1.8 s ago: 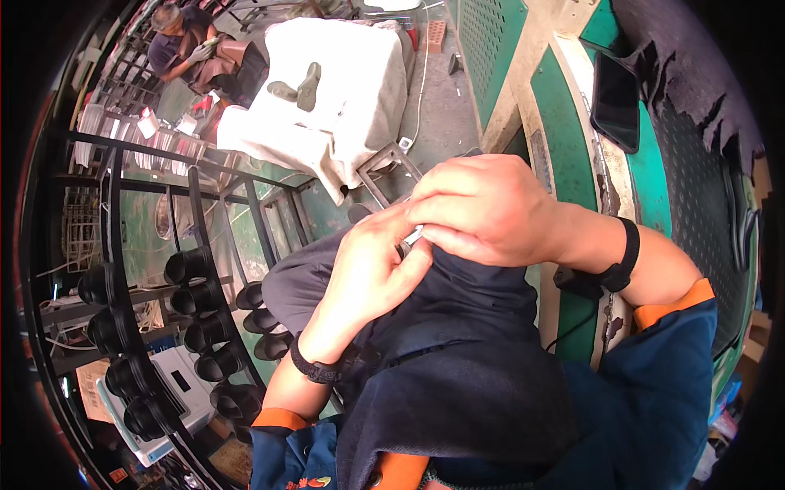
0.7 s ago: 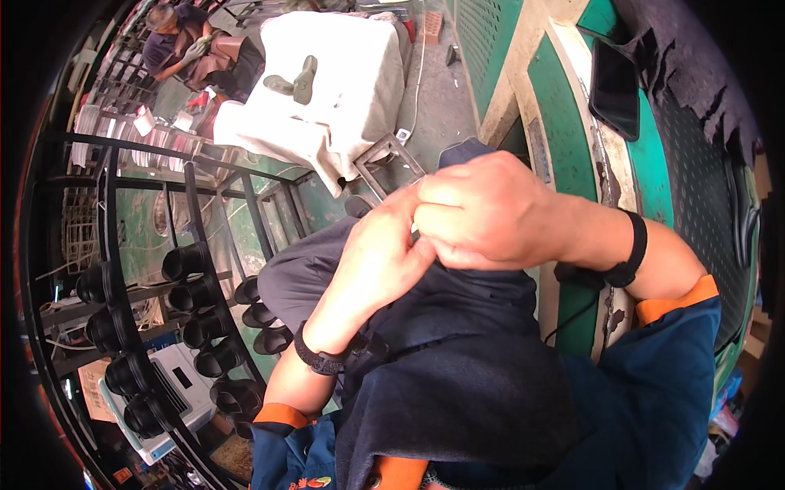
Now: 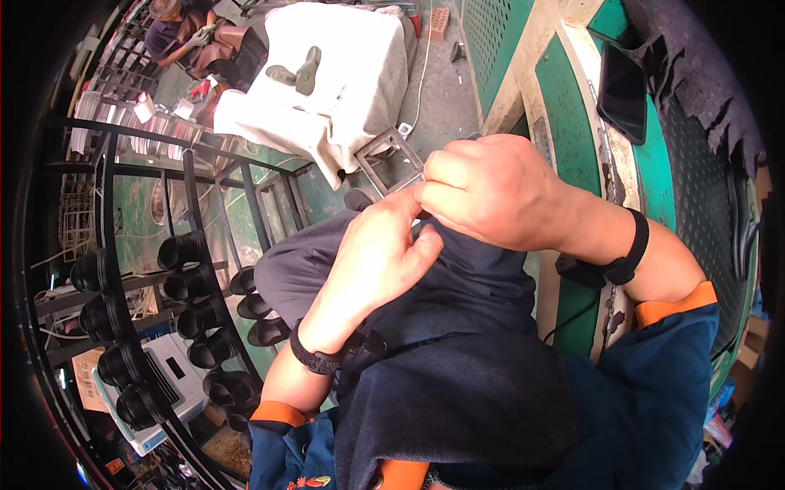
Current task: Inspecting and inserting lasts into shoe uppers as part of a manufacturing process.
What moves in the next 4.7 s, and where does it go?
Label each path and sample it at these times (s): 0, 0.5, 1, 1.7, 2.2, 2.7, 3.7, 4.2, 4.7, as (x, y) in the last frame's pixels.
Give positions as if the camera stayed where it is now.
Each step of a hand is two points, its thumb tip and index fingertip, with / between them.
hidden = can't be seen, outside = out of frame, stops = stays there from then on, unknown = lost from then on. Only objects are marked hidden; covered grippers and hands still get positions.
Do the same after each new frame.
left hand: (426, 233)/(434, 197) (438, 252)/(428, 242) (407, 220)/(394, 139) (438, 232)/(418, 155) (416, 218)/(394, 136) (433, 220)/(416, 143) (421, 212)/(395, 134) (421, 202)/(398, 119) (421, 245)/(401, 126)
right hand: (446, 211)/(449, 200) (448, 228)/(450, 217) (437, 207)/(441, 194) (440, 209)/(449, 204) (435, 208)/(444, 199) (436, 205)/(448, 196) (433, 205)/(439, 199) (444, 219)/(460, 212) (430, 197)/(436, 193)

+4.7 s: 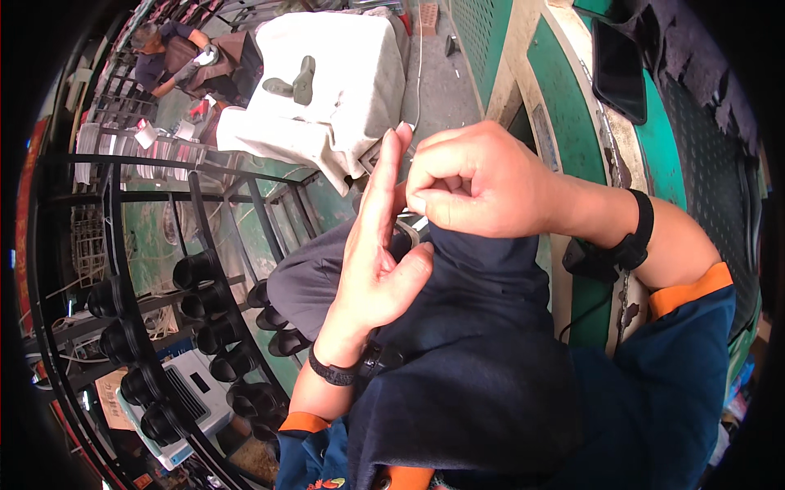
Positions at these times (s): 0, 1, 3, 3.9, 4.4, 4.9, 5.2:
left hand: (420, 252)/(386, 133) (429, 235)/(397, 130) (275, 206)/(322, 151) (269, 208)/(285, 161) (250, 229)/(284, 153) (225, 249)/(284, 149) (230, 247)/(287, 144)
right hand: (423, 204)/(429, 199) (412, 215)/(432, 218) (427, 188)/(427, 209) stops

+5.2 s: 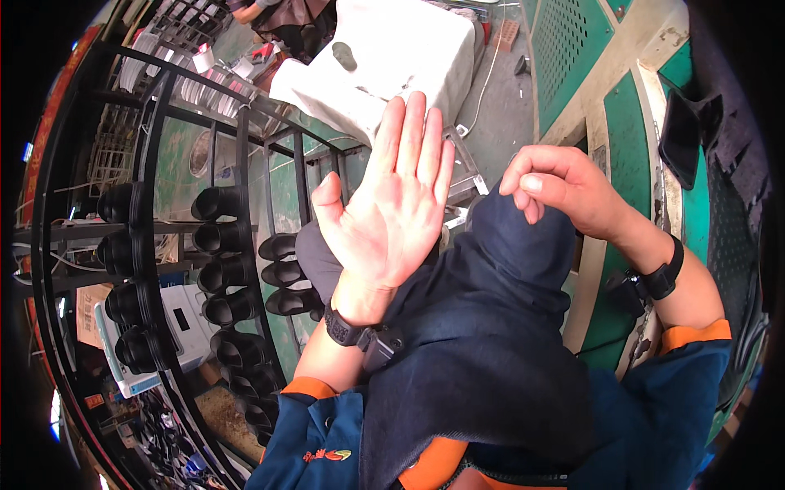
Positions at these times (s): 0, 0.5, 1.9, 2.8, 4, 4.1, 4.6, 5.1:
left hand: (320, 170)/(400, 96) (327, 174)/(405, 93) (422, 233)/(434, 125) (491, 194)/(476, 106) (503, 182)/(483, 104) (505, 182)/(483, 104) (500, 185)/(473, 97) (500, 184)/(477, 95)
right hand: (522, 181)/(509, 196) (531, 181)/(512, 194) (522, 190)/(512, 200) (510, 190)/(505, 179) (510, 180)/(512, 175) (510, 179)/(513, 176) (510, 183)/(514, 177) (508, 179)/(507, 171)

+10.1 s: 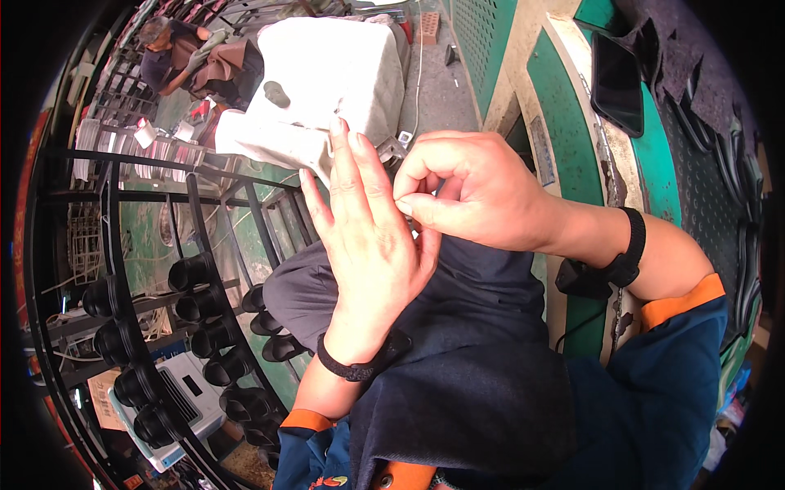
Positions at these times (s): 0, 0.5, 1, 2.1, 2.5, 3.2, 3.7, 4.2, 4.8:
right hand: (409, 201)/(408, 190) (419, 205)/(419, 198) (413, 201)/(411, 191) (427, 158)/(406, 125) (420, 194)/(419, 183) (430, 238)/(424, 228) (433, 244)/(435, 232) (445, 270)/(468, 249) (443, 285)/(470, 260)

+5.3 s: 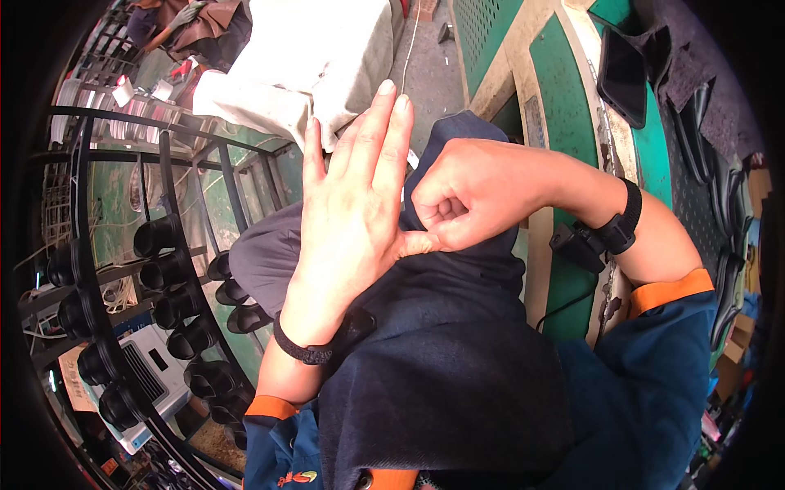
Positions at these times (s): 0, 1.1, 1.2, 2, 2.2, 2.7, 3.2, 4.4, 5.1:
black leather shoe with green last: (719, 328) (717, 289) (711, 289) (748, 325) (509, 218) (376, 243) (375, 239) (384, 237) (389, 236)
left hand: (438, 239)/(401, 99) (280, 216)/(278, 196) (278, 216)/(277, 196) (396, 261)/(404, 86) (402, 327)/(397, 152) (345, 242)/(367, 220) (347, 234)/(364, 221) (383, 266)/(356, 220) (364, 249)/(364, 219)
right hand: (433, 244)/(457, 230) (736, 273)/(740, 281) (734, 278)/(741, 283) unknown

